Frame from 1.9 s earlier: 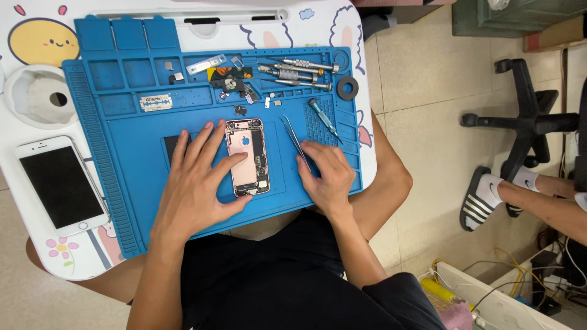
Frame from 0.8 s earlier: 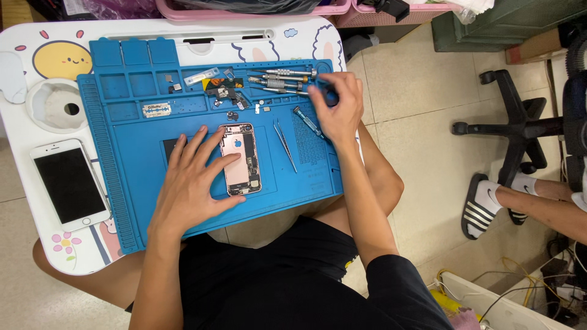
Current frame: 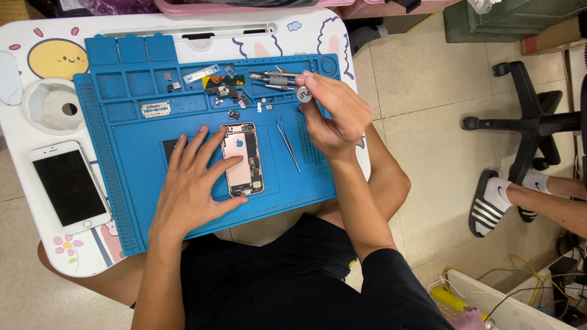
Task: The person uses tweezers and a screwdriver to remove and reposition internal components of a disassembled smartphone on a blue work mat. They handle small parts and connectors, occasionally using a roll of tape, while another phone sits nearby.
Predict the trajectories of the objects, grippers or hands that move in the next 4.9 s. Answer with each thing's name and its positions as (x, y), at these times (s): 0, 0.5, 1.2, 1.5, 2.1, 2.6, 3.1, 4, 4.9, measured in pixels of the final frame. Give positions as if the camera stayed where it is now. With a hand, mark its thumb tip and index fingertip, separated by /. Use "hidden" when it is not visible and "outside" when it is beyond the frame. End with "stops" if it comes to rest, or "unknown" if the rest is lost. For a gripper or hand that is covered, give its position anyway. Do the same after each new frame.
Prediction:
silver precision screwdriver: (295, 85) (310, 109) (314, 64) (306, 54) (299, 69) stops
gold-capped screwdriver: (278, 75) (278, 75) (278, 75) (278, 75) (278, 75) (278, 75) (287, 73) (274, 134) (203, 124)
right hand: (304, 88)/(304, 81) (298, 104)/(323, 95) (334, 55)/(345, 51) (327, 53)/(340, 59) (311, 63)/(320, 56) (309, 78)/(306, 77) (310, 78)/(313, 70) (301, 126)/(308, 109) (250, 120)/(263, 97)

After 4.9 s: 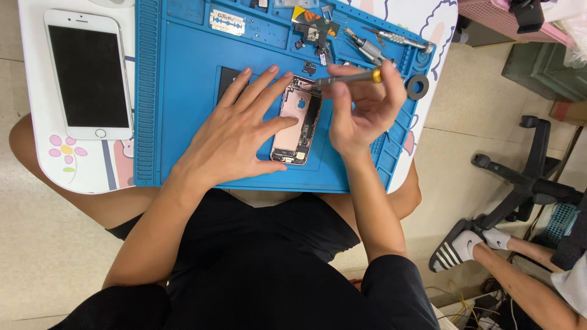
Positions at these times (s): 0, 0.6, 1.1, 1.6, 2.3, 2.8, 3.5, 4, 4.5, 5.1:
gold-capped screwdriver: (343, 79) (322, 84) (322, 83) (309, 86) (314, 76) (317, 76) (319, 77) (325, 74) (320, 78) (314, 76)
right hand: (341, 83)/(384, 66) (324, 88)/(357, 74) (324, 87)/(355, 74) (299, 91)/(333, 81) (315, 80)/(335, 64) (318, 76)/(336, 62) (314, 85)/(327, 64) (322, 73)/(332, 53) (305, 81)/(337, 78) (308, 84)/(335, 69)

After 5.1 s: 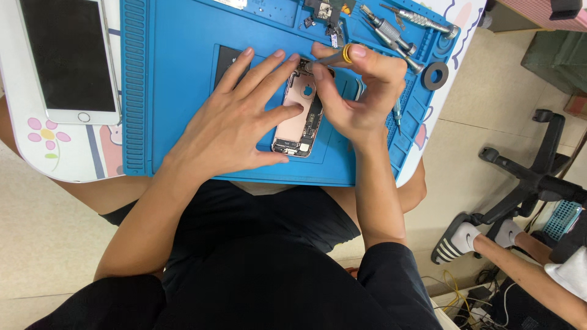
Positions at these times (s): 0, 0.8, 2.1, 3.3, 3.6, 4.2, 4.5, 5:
right hand: (319, 68)/(353, 53) (301, 70)/(351, 48) (315, 70)/(346, 54) (301, 73)/(343, 52) (319, 68)/(348, 46) (321, 69)/(351, 50) (313, 62)/(356, 48) (314, 60)/(350, 55)

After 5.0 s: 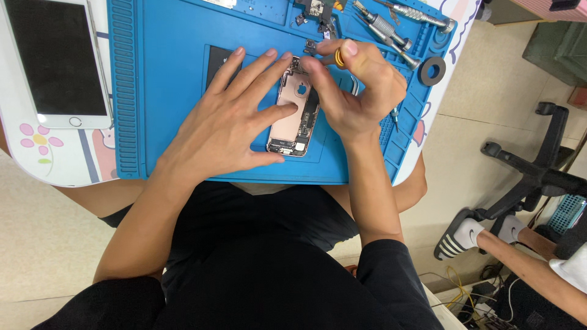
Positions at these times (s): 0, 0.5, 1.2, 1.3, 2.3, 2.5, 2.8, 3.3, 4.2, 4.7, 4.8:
gold-capped screwdriver: (326, 60) (328, 62) (342, 60) (333, 57) (321, 53) (325, 52) (321, 53) stops
left hand: (283, 159)/(291, 109) (288, 161)/(300, 108) (324, 70)/(355, 28) (315, 69)/(347, 35) (315, 78)/(301, 57) (304, 63)/(320, 56) (316, 73)/(303, 50) (317, 76)/(309, 50) (320, 73)/(299, 56) (313, 73)/(305, 58) (321, 74)/(301, 53)
right hand: (308, 57)/(343, 51) (319, 57)/(342, 46) (359, 79)/(343, 59) (362, 71)/(342, 51) (340, 50)/(331, 48) (346, 48)/(336, 43) (340, 48)/(331, 48) (341, 54)/(331, 50) (337, 54)/(330, 50) (342, 60)/(331, 54) (337, 56)/(332, 52)

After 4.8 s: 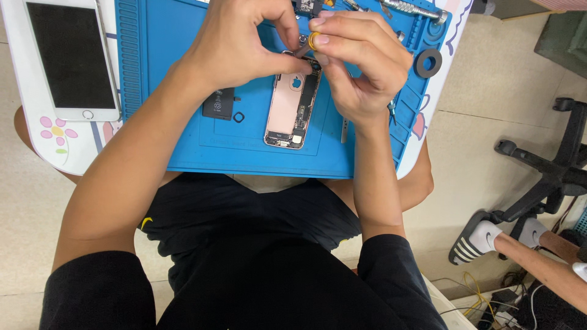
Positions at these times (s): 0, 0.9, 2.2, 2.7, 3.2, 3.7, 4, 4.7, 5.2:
gold-capped screwdriver: (306, 48) (319, 30) (395, 99) (386, 99) (383, 95) (379, 100) (382, 97) (356, 63) (359, 66)
left hand: (313, 69)/(292, 49) (300, 56)/(307, 44) (287, 145)/(276, 115) (288, 148)/(279, 117) (286, 148)/(279, 116) (286, 146)/(279, 116) (283, 147)/(277, 116) (287, 155)/(271, 136) (288, 152)/(273, 133)
right hand: (320, 48)/(315, 44) (310, 41)/(343, 17) (406, 98)/(436, 90) (390, 96)/(423, 85) (386, 93)/(418, 80) (384, 95)/(413, 81) (388, 93)/(418, 82) (364, 56)/(391, 46) (372, 58)/(397, 48)

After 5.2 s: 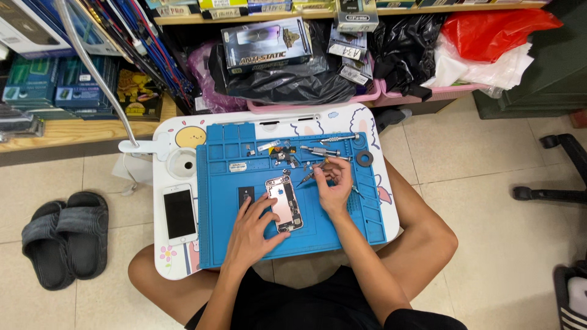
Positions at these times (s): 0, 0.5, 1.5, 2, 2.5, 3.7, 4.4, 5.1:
gold-capped screwdriver: (314, 172) (328, 176) (297, 178) (291, 179) (291, 180) (284, 182) stops
right hand: (318, 167)/(329, 158) (337, 169)/(351, 161) (299, 177)/(309, 170) (294, 179)/(302, 172) (294, 179)/(302, 171) (286, 184)/(290, 178) (283, 186)/(286, 174) (281, 187)/(285, 174)

